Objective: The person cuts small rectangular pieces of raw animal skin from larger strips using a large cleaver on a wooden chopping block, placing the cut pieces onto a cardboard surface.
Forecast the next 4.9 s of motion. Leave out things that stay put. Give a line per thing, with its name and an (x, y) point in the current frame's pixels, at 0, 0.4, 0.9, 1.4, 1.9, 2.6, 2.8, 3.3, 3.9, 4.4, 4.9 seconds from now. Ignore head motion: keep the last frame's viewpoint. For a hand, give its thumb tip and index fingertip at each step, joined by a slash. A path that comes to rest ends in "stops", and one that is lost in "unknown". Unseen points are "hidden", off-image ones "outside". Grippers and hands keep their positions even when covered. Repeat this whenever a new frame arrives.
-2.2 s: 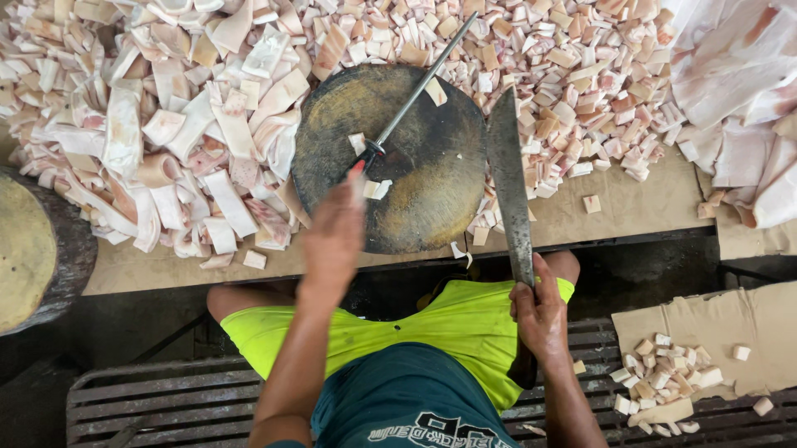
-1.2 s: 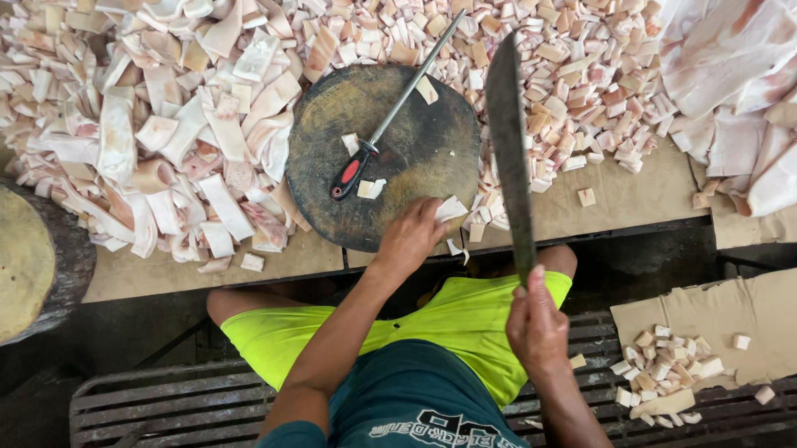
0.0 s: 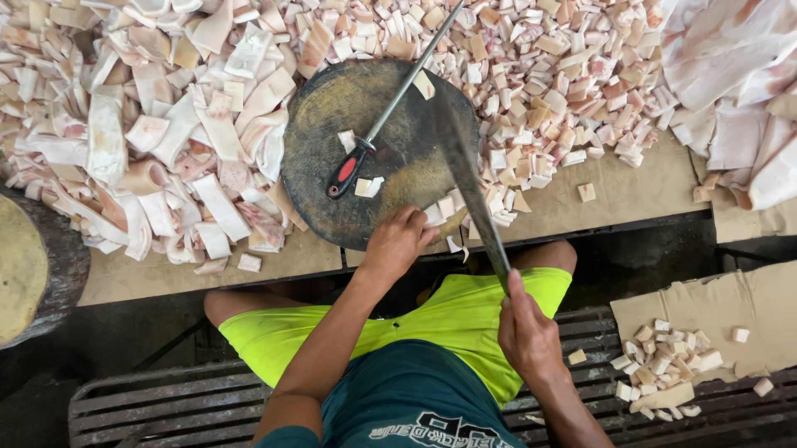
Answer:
large cleaver: (471, 193) (455, 208) (516, 179) (517, 195) (524, 166) (461, 200) (512, 169) (473, 192) (446, 209) (434, 216) (473, 209)
flat white skin strip: (222, 207) (222, 207) (222, 207) (325, 199) (428, 219) (442, 213) (438, 214) (438, 214) (437, 214) (428, 217) hidden
left hand: (435, 232)/(422, 223) (425, 240)/(412, 226) (248, 227)/(209, 221) (323, 220)/(318, 203) (419, 248)/(413, 214) (426, 240)/(421, 218) (427, 240)/(421, 222) (432, 231)/(424, 223) (437, 231)/(426, 221) (425, 238)/(417, 222) (255, 170)/(227, 145)
right hand: (502, 302)/(510, 270) (495, 309)/(498, 275) (545, 268)/(550, 238) (526, 283)/(538, 250) (525, 286)/(546, 262) (508, 294)/(508, 259) (517, 291)/(534, 262) (503, 289)/(507, 257) (497, 294)/(493, 258) (487, 304)/(482, 266) (522, 287)/(516, 255)

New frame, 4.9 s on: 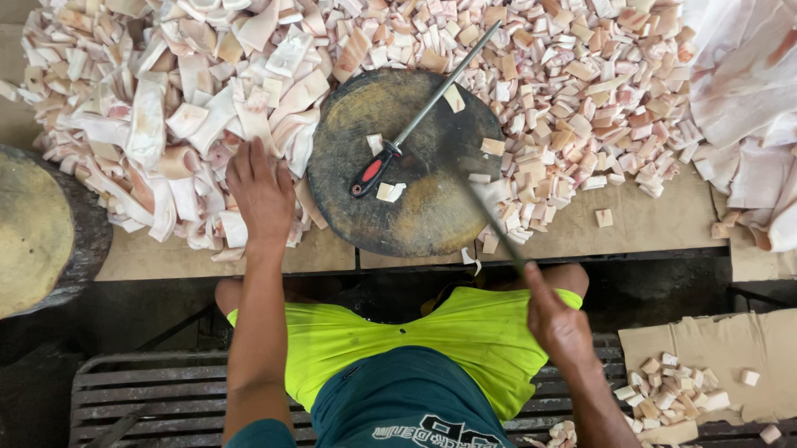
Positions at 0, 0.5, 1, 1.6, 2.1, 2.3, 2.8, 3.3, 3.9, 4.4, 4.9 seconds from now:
large cleaver: (488, 218) (507, 199) (503, 205) (487, 204) (562, 175) (482, 208) (486, 218) (476, 210) (502, 210) (499, 199) (504, 199)
long pale pink skin strip: (252, 116) (257, 131) (438, 215) (439, 220) (441, 217) (444, 215) (447, 218) (442, 215) stops
left hand: (282, 168)/(258, 143) (275, 137)/(258, 125) (433, 231)/(440, 218) (436, 233)/(445, 224) (435, 233)/(441, 220) (434, 232)/(440, 221) (441, 231)/(446, 220) (448, 227)/(453, 207) (414, 234)/(415, 218) (415, 245)/(420, 234) (416, 240)/(420, 230)
right hand: (534, 297)/(529, 265) (535, 279)/(540, 249) (520, 293)/(533, 262) (523, 288)/(525, 256) (559, 301)/(586, 284) (524, 297)/(529, 265) (521, 296)/(527, 264) (517, 299)/(519, 265) (535, 302)/(538, 267) (531, 305)/(538, 272) (531, 308)/(541, 279)

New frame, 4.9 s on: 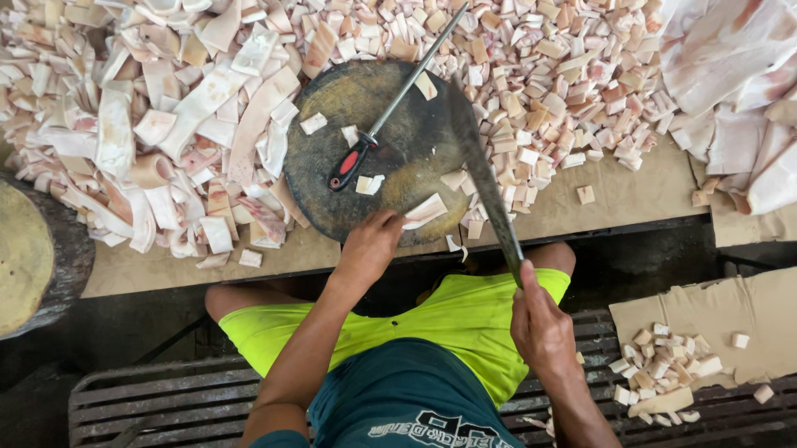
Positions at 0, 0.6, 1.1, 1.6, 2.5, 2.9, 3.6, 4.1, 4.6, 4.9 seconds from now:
large cleaver: (486, 187) (473, 195) (455, 207) (430, 257) (498, 185) (478, 190) (487, 176) (490, 177) (485, 183) (455, 231)
pink fleshy skin strip: (264, 220) (264, 220) (264, 220) (264, 220) (251, 207) (435, 204) (436, 217) (440, 211) (436, 211) (434, 215)
left hand: (400, 234)/(404, 223) (413, 230)/(410, 224) (412, 237)/(408, 232) (334, 212)/(327, 202) (276, 203)/(269, 200) (423, 226)/(420, 200) (424, 231)/(421, 224) (434, 226)/(426, 219) stops
right hand: (519, 297)/(527, 267) (503, 302)/(512, 275) (493, 310)/(498, 276) (499, 328)/(494, 292) (515, 267)/(526, 239) (501, 283)/(510, 249) (519, 292)/(528, 259) (519, 292)/(531, 261) (520, 299)/(533, 266) (501, 313)/(501, 272)

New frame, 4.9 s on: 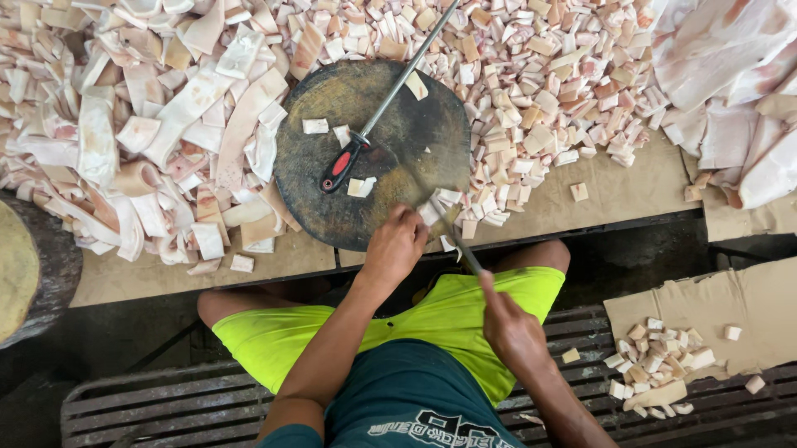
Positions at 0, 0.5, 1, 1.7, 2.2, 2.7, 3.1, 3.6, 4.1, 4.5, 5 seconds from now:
large cleaver: (448, 230) (438, 248) (519, 167) (513, 174) (482, 188) (469, 202) (514, 155) (470, 197) (456, 203) (520, 170) (493, 181)
white skin strip with pink edge: (247, 212) (247, 212) (249, 207) (291, 184) (427, 208) (441, 212) stops
left hand: (427, 227)/(418, 224) (355, 217)/(348, 213) (267, 210)/(240, 199) (273, 185)/(281, 180) (407, 222)/(398, 197) (424, 234)/(421, 210) (421, 226)/(420, 209) (417, 228)/(417, 209) (420, 223)/(418, 210) (417, 228)/(413, 216) (429, 221)/(421, 211)
right hand: (496, 310)/(495, 270) (501, 324)/(501, 290) (537, 258)/(558, 229) (520, 272)/(537, 241) (506, 278)/(517, 243) (507, 292)/(507, 257) (538, 296)/(561, 275) (512, 295)/(514, 260) (502, 289)/(500, 255) (524, 295)/(552, 276) (511, 290)/(528, 268)

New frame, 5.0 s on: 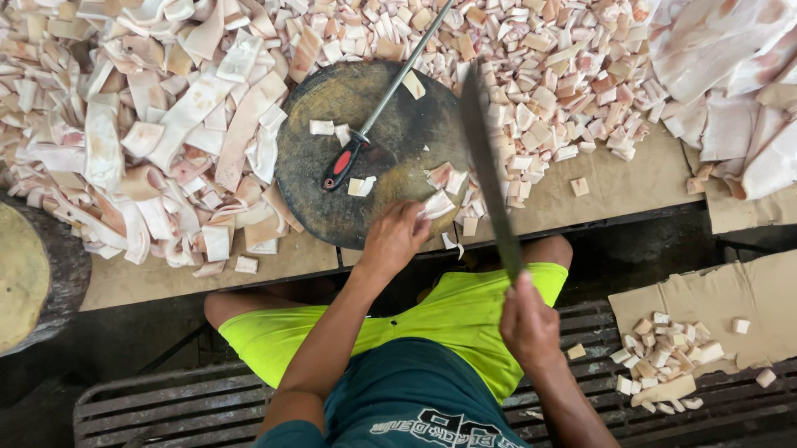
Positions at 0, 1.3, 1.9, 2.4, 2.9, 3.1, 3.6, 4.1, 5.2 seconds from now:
large cleaver: (489, 180) (463, 189) (453, 209) (426, 254) (513, 182) (506, 180) (473, 189) (493, 172) (507, 164)
white skin strip with pink edge: (435, 207) (416, 217) (414, 218) hidden hidden hidden hidden hidden hidden
long curved pink skin strip: (243, 126) (243, 126) (243, 126) (243, 126) (245, 129) (296, 152) (407, 214) (420, 208) (419, 215)
left hand: (427, 221)/(420, 211) (409, 238)/(406, 224) (412, 237)/(401, 223) (310, 207)/(305, 194) (249, 166)/(244, 151) (311, 172)/(304, 149) (377, 249)/(391, 226) (433, 226)/(439, 196) (432, 228)/(424, 211)
right hand: (509, 288)/(525, 267) (507, 298)/(514, 267) (494, 302)/(500, 276) (496, 319)/(491, 286) (534, 257)/(550, 229) (523, 264)/(535, 235) (508, 280)/(516, 248) (516, 272)/(529, 242) (522, 277)/(539, 248)

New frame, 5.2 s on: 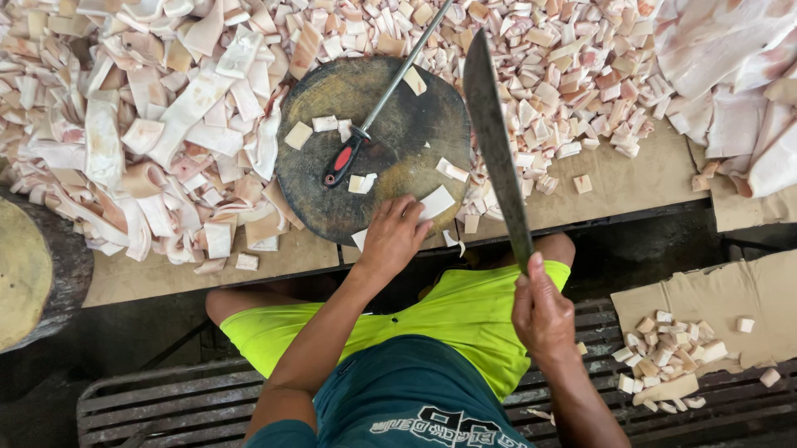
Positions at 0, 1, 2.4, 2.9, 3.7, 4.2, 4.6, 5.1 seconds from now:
large cleaver: (501, 162) (428, 204) (424, 202) (421, 209) (513, 177) (488, 186) (460, 187) (443, 188)
long curved pink skin strip: (413, 214) (397, 221) (393, 222) hidden hidden hidden hidden hidden
tan and white skin strip: (264, 228) (264, 228) (264, 228) (264, 228) (256, 229) (296, 213) (414, 212) (417, 211)
left hand: (427, 226)/(419, 209) (379, 247)/(373, 227) (395, 237)/(385, 224) (392, 245)/(381, 232) (260, 240)/(245, 227) (283, 225)/(285, 219) (413, 214)/(411, 201) (415, 220)/(405, 202)
right hand: (517, 275)/(534, 247) (491, 297)/(484, 258) (482, 299)/(475, 265) (480, 305)/(480, 271) (526, 260)/(534, 229) (499, 269)/(509, 237) (489, 276)/(498, 242) (489, 284)/(488, 249)

